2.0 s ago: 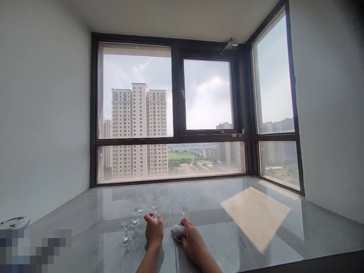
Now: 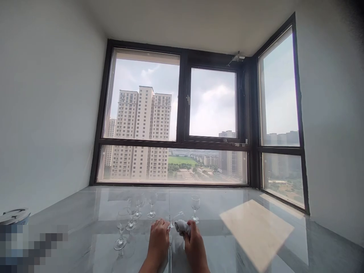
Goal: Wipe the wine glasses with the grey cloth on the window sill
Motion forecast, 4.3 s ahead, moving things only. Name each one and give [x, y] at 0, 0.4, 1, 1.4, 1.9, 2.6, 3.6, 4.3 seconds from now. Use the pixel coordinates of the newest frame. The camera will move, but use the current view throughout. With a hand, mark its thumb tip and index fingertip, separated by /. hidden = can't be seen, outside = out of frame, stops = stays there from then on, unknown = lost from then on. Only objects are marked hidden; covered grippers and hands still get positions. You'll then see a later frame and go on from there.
grey cloth: [182, 227] [196, 223] [193, 230] [198, 227] [198, 226] [190, 231] [181, 235] [175, 244]
clear wine glass: [169, 221] [181, 226] [182, 226] [187, 229] [181, 221] [177, 223] [193, 215] [193, 215]
left hand: [166, 228]/[171, 230] [170, 232]/[175, 236] [168, 229]/[174, 227] [174, 236]/[177, 238] [169, 227]/[171, 231] [171, 230]/[171, 233] [165, 235]/[170, 232] [144, 221]/[134, 216]
right hand: [187, 233]/[186, 226] [199, 227]/[201, 224] [196, 232]/[198, 223] [200, 229]/[203, 223] [200, 229]/[204, 223] [194, 234]/[197, 222] [187, 244]/[185, 223] [183, 252]/[177, 227]

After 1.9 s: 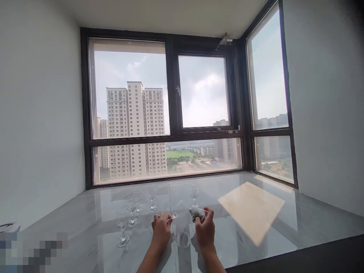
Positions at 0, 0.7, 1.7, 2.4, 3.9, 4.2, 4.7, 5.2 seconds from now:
grey cloth: [197, 213] [191, 218] [182, 224] [177, 232] [178, 228] [183, 222] [186, 219] [181, 223]
clear wine glass: [177, 212] [173, 216] [197, 204] stops
clear wine glass: [122, 229] [122, 229] [122, 229] [122, 229] [149, 211] [152, 211] [156, 212] [165, 214]
left hand: [170, 218]/[172, 221] [172, 220]/[173, 223] [167, 226]/[172, 222] [144, 217]/[133, 213] [151, 214]/[146, 205] [154, 214]/[149, 205] [159, 216]/[154, 206] [166, 218]/[164, 207]
right hand: [200, 216]/[203, 209] [195, 221]/[196, 209] [188, 231]/[184, 213] [185, 238]/[178, 217] [186, 232]/[181, 216] [189, 226]/[188, 213] [191, 223]/[192, 210] [188, 230]/[183, 213]

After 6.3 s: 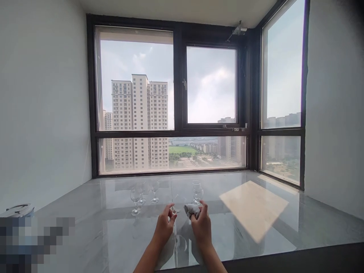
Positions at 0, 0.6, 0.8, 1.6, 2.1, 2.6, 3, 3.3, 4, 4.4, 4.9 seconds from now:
grey cloth: [192, 210] [224, 220] [227, 217] [229, 217] [229, 219] [229, 220] [198, 230] [181, 220] [183, 221] [218, 223] [221, 221]
clear wine glass: [177, 208] [184, 217] [191, 215] [202, 208] stops
clear wine glass: [135, 201] [135, 201] [135, 201] [135, 201] [135, 200] [146, 201] [168, 210] [177, 222] [174, 212] [171, 207] [176, 210]
left hand: [176, 214]/[176, 207] [186, 219]/[183, 220] [195, 219]/[192, 219] [205, 217]/[205, 211] [143, 202]/[134, 198] [146, 204]/[146, 202] [164, 215]/[165, 211] [172, 227]/[170, 225] [170, 218]/[167, 223] [166, 214]/[164, 220] [178, 211]/[176, 215]
right hand: [195, 212]/[199, 201] [228, 223]/[228, 211] [231, 220]/[233, 212] [233, 220]/[235, 212] [231, 219]/[234, 213] [231, 220]/[235, 215] [208, 236]/[202, 220] [191, 227]/[182, 210] [186, 224]/[191, 210] [222, 227]/[222, 214] [228, 226]/[226, 213]

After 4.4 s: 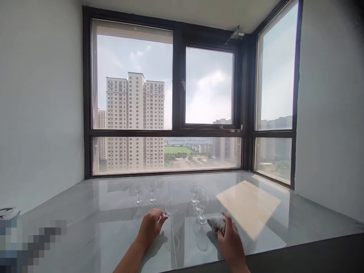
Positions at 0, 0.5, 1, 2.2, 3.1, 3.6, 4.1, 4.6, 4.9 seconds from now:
grey cloth: [216, 224] [219, 221] [219, 221] [218, 221] [217, 223] [192, 226] [224, 218] stops
clear wine glass: [169, 209] [175, 211] [182, 194] stops
clear wine glass: [152, 193] [152, 193] [152, 193] [158, 194] [186, 221] [187, 225] [184, 215] [183, 209] [186, 211]
left hand: [164, 215]/[163, 222] [176, 212]/[174, 216] [180, 202]/[181, 199] [161, 196]/[162, 196] [185, 224]/[185, 225] [181, 224]/[183, 228] [183, 218]/[184, 224] [181, 217]/[182, 220] [183, 220]/[184, 221]
right hand: [221, 227]/[220, 214] [226, 226]/[224, 213] [227, 227]/[224, 214] [227, 226]/[224, 215] [224, 228]/[222, 216] [198, 233]/[195, 217] [228, 221]/[228, 210] [229, 224]/[229, 214] [229, 223]/[229, 213]

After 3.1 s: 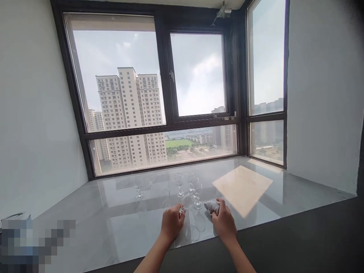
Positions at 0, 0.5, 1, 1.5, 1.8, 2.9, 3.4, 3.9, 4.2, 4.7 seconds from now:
grey cloth: [212, 207] [187, 212] [217, 201] stops
clear wine glass: [183, 208] [184, 211] [181, 203] [179, 198] [182, 200] [182, 193] stops
clear wine glass: [138, 190] [138, 190] [138, 190] [138, 190] [138, 190] [138, 190] [136, 191] [162, 208] [189, 207] [186, 208]
left hand: [182, 211]/[183, 211] [179, 211]/[181, 214] [181, 206]/[182, 211] [178, 205]/[180, 207] [181, 208]/[182, 208] [177, 196]/[176, 192] [144, 190]/[134, 186] [167, 199]/[164, 205] [192, 210]/[191, 215] [188, 207]/[188, 209]
right hand: [218, 210]/[216, 200] [193, 217]/[190, 204] [221, 204]/[221, 194] [222, 206]/[222, 197] stops

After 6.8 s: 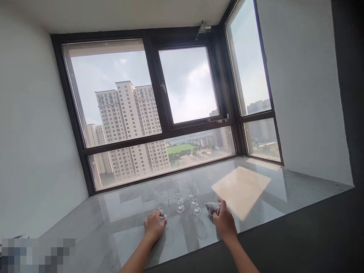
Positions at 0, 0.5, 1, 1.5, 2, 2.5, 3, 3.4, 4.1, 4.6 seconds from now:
clear wine glass: [196, 202] [196, 202] [196, 202] [196, 202] [196, 202] [196, 202] [196, 202] [196, 202] [122, 226] [122, 226]
clear wine glass: [180, 201] [180, 201] [180, 201] [169, 203] [131, 210] stops
clear wine glass: [161, 209] [134, 202] stops
left hand: [164, 220]/[163, 218] [138, 208]/[134, 210] [167, 228]/[171, 216] [170, 227]/[175, 216] [137, 228]/[139, 224] [138, 222]/[136, 219] [160, 227]/[162, 223] [203, 223]/[203, 212] [129, 252]/[130, 239] [155, 245]/[157, 237]

